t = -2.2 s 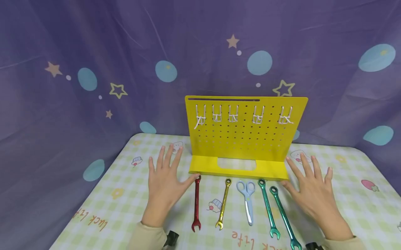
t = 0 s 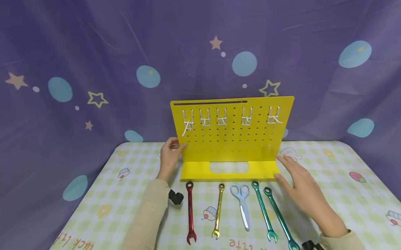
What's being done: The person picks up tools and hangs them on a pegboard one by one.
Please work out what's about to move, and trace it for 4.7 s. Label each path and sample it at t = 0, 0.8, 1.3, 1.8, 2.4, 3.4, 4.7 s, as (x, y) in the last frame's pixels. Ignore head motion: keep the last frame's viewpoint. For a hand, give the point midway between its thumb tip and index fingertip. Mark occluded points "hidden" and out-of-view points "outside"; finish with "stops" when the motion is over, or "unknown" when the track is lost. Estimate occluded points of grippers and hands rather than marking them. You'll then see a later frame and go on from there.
green combination wrench: (280, 217) (280, 217) (281, 218) (289, 217) (294, 214) (290, 166) (285, 146)
right hand: (271, 165) (270, 198) (268, 207) (275, 207) (279, 204) (280, 158) (276, 138)

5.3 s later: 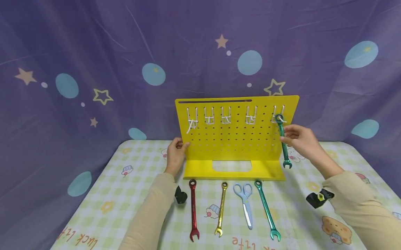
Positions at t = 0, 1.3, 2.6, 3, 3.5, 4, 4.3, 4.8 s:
green combination wrench: (283, 141) (272, 133) stops
right hand: (276, 134) (271, 142) (247, 191) (244, 199) (251, 197) (256, 202) (258, 200) (260, 204)

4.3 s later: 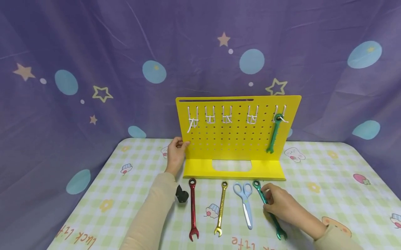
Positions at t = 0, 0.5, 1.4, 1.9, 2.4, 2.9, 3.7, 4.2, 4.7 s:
green combination wrench: (269, 209) (273, 207) (274, 194) (267, 173) (260, 154) (260, 147) (261, 148) (259, 143) (257, 141)
right hand: (258, 200) (260, 204) (259, 186) (253, 166) (247, 146) (251, 139) (252, 140) (252, 136) (249, 132)

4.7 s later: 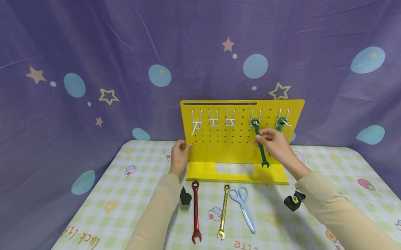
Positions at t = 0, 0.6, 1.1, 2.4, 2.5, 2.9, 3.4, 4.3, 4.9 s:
green combination wrench: (260, 144) (255, 138) stops
light blue scissors: (244, 208) (244, 208) (244, 208) (244, 207) (244, 207) (245, 207) (249, 201) (233, 170) (235, 147)
right hand: (252, 135) (251, 134) (251, 151) (239, 209) (239, 210) (242, 212) (245, 207) (229, 178) (230, 156)

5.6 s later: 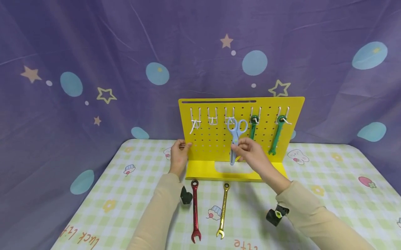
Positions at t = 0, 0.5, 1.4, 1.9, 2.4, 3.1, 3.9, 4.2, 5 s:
light blue scissors: (235, 140) (232, 137) (233, 137) (230, 132) stops
right hand: (229, 146) (226, 143) (228, 142) (232, 152) (255, 148) (299, 134) (299, 136) (291, 137) (285, 136)

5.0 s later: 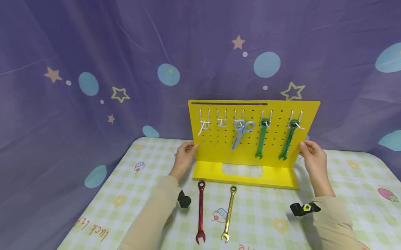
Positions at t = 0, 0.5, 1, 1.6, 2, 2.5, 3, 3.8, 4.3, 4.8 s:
red combination wrench: (201, 211) (201, 211) (201, 211) (201, 211) (201, 210) (189, 207) (188, 201) (203, 169) (210, 147) (213, 142)
left hand: (192, 145) (184, 158) (195, 172) (198, 188) (199, 197) (190, 196) (193, 193) (204, 163) (209, 142) (212, 136)

